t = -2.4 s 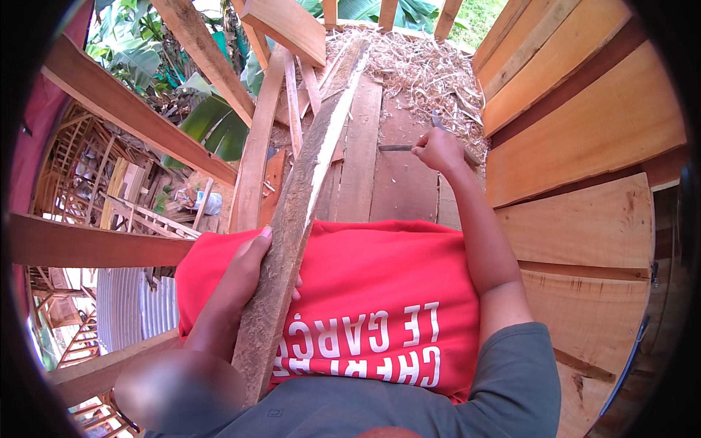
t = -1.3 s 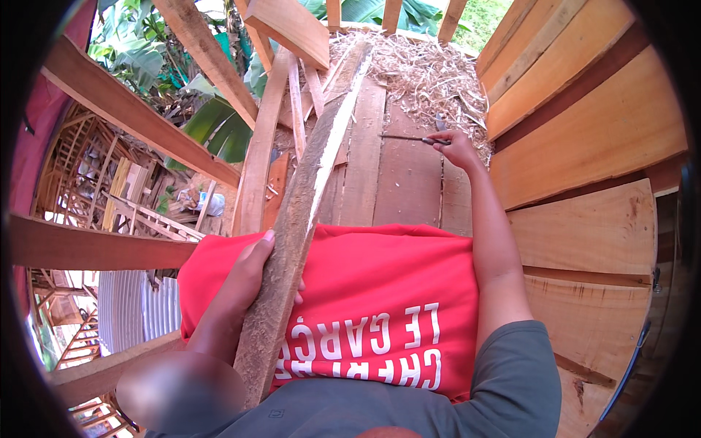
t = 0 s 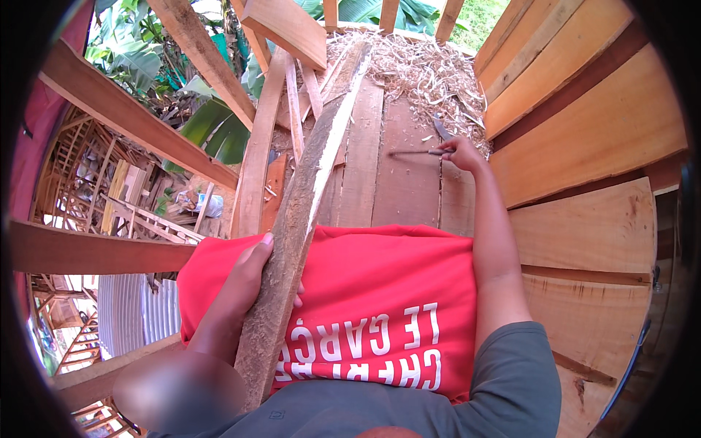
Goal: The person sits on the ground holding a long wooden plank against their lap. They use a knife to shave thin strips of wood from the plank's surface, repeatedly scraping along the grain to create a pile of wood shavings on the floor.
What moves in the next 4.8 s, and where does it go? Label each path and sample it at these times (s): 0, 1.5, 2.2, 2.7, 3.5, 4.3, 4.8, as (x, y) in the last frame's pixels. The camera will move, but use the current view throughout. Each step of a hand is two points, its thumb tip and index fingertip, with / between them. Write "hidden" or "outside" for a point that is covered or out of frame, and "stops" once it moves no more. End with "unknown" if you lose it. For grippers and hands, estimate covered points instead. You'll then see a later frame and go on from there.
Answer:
long wooden plank: (300, 208) (307, 237) (317, 240) (313, 237) (313, 232) stops
slim knife with dark handle: (427, 151) (435, 106) (354, 164) (344, 182) (345, 192) (332, 210) (337, 189)
left hand: (268, 235)/(294, 256) (289, 234)/(306, 263) (309, 238)/(322, 257) (315, 243)/(315, 256) (319, 245)/(314, 262) (318, 242)/(315, 265) (313, 238)/(311, 261)
right hand: (447, 161)/(441, 151) (440, 119)/(438, 126) (366, 178)/(369, 172) (350, 193)/(372, 204) (357, 201)/(375, 204) (345, 211)/(362, 211) (341, 204)/(356, 206)

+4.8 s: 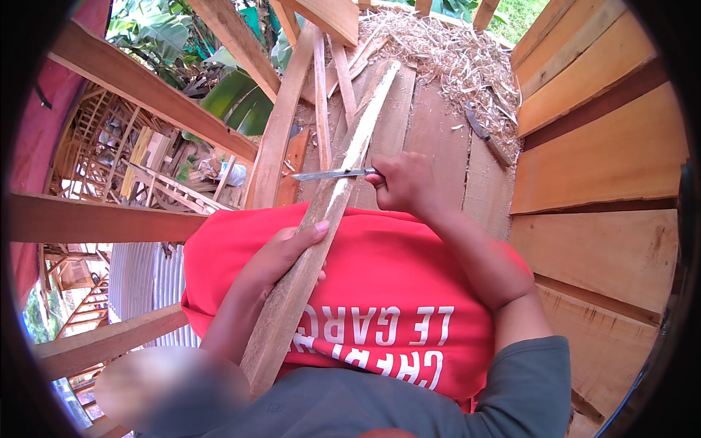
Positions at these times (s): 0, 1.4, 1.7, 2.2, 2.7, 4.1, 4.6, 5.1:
long wooden plank: (325, 211) (322, 218) (318, 218) (326, 224) (326, 223) (326, 229) stops
slim knife with dark handle: (356, 172) (369, 154) (353, 163) (396, 129) (358, 177) (365, 185) (366, 180) (402, 137)
left hand: (325, 222)/(322, 245) (320, 226)/(325, 247) (318, 220)/(325, 243) (326, 231)/(330, 248) (326, 230)/(329, 256) (340, 244)/(335, 257) stops
right hand: (359, 187)/(374, 191) (375, 166)/(391, 172) (364, 174)/(382, 178) (391, 145)/(404, 156) (378, 169)/(394, 176) (384, 177)/(397, 183) (387, 176)/(403, 180) (405, 149)/(418, 159)

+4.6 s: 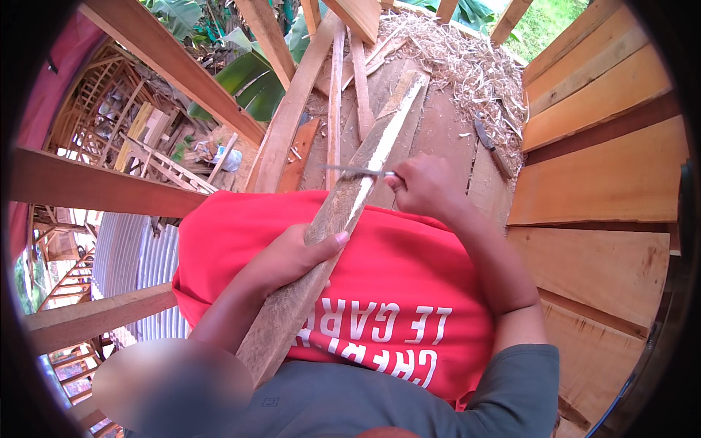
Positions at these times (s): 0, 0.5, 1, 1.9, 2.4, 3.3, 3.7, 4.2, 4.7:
slim knife with dark handle: (376, 173) (415, 135) (390, 150) (368, 173) (374, 163) (373, 147) (397, 129) (392, 129) (390, 141)
right hand: (397, 171)/(411, 177) (417, 147)/(428, 158) (393, 159)/(404, 165) (386, 164)/(394, 169) (389, 158)/(402, 164) (388, 149)/(401, 155) (395, 144)/(407, 147) (394, 146)/(403, 151) (401, 139)/(409, 144)

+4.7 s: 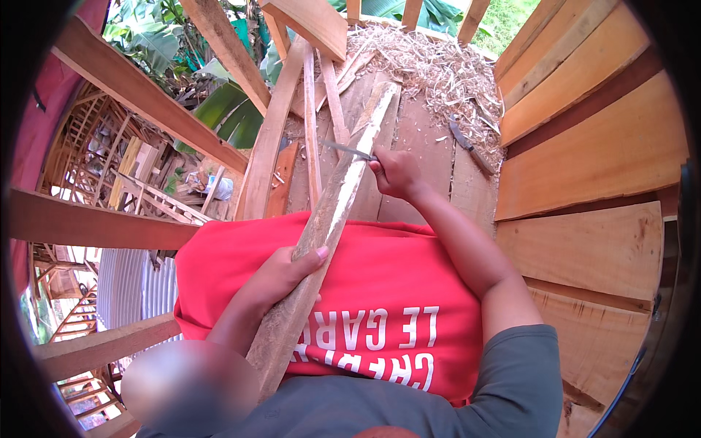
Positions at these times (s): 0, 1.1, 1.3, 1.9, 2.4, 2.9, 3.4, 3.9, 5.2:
long wooden plank: (323, 229) (324, 228) (326, 227) (324, 228) (326, 228) (327, 231) (327, 232) (327, 231) (287, 217)
slim knife with dark handle: (366, 155) (376, 142) (380, 133) (385, 133) (388, 119) (385, 124) (478, 77) (487, 82) (385, 181)
left hand: (326, 247)/(323, 262) (327, 251)/(324, 265) (327, 250)/(324, 267) (327, 248)/(325, 266) (327, 251)/(325, 268) (329, 253)/(327, 268) (330, 255)/(329, 268) (327, 253)/(326, 268) (279, 233)/(288, 251)
right hand: (376, 152)/(385, 156) (379, 150)/(386, 153) (375, 153)/(383, 155) (393, 138)/(401, 143) (389, 127)/(396, 144) (388, 128)/(398, 151) (472, 87)/(460, 112) (475, 93)/(485, 99) (342, 227)/(342, 224)

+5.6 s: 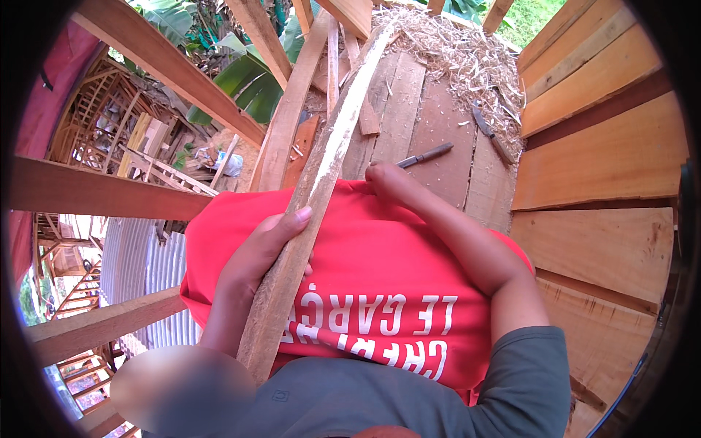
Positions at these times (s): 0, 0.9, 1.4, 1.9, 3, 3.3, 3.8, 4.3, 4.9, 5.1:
long wooden plank: (313, 193) (316, 197) (317, 199) (316, 200) (318, 201) (318, 201) (323, 201) (322, 202) (340, 181) (338, 199)
slim knife with dark handle: (417, 159) (417, 159) (417, 159) (417, 159) (431, 176) (447, 151) (447, 125) (441, 134) (471, 133) (479, 119)
left hand: (305, 210)/(310, 227) (311, 212)/(316, 230) (314, 213)/(317, 232) (314, 216)/(316, 235) (315, 219)/(317, 235) (316, 219)/(318, 236) (318, 219)/(318, 236) (317, 216)/(318, 234) (319, 201)/(326, 223) (327, 212)/(329, 234)
right hand: (370, 187)/(372, 185) (395, 243)/(388, 242) (389, 238)/(377, 231) (375, 237)/(372, 229) (445, 178)/(440, 169) (457, 157)/(455, 147) (448, 143)/(447, 134) (445, 141)/(449, 137) (455, 143)/(454, 140) (463, 135)/(465, 129)

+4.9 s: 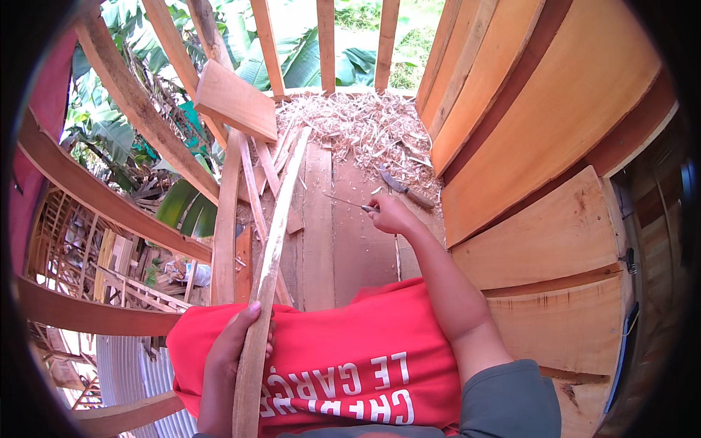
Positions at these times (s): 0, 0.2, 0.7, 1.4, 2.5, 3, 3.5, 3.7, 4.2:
long wooden plank: (266, 285) (270, 299) (281, 319) (312, 345) (280, 301) (275, 296) (277, 293) (274, 294) (280, 293)
slim knife with dark handle: (361, 207) (359, 195) (317, 235) (364, 182) (286, 231) (285, 233) (299, 217) (286, 228) (294, 212)
left hand: (254, 305)/(268, 320) (262, 312)/(273, 328) (278, 329)/(286, 343) (316, 356)/(322, 355) (274, 306)/(289, 325) (268, 303)/(285, 320) stops
right hand: (369, 212)/(369, 209) (370, 204)/(372, 197) (334, 218)/(334, 208) (360, 172)/(356, 186) (318, 221)/(333, 239) (314, 227)/(328, 245) (321, 209)/(333, 226) stops

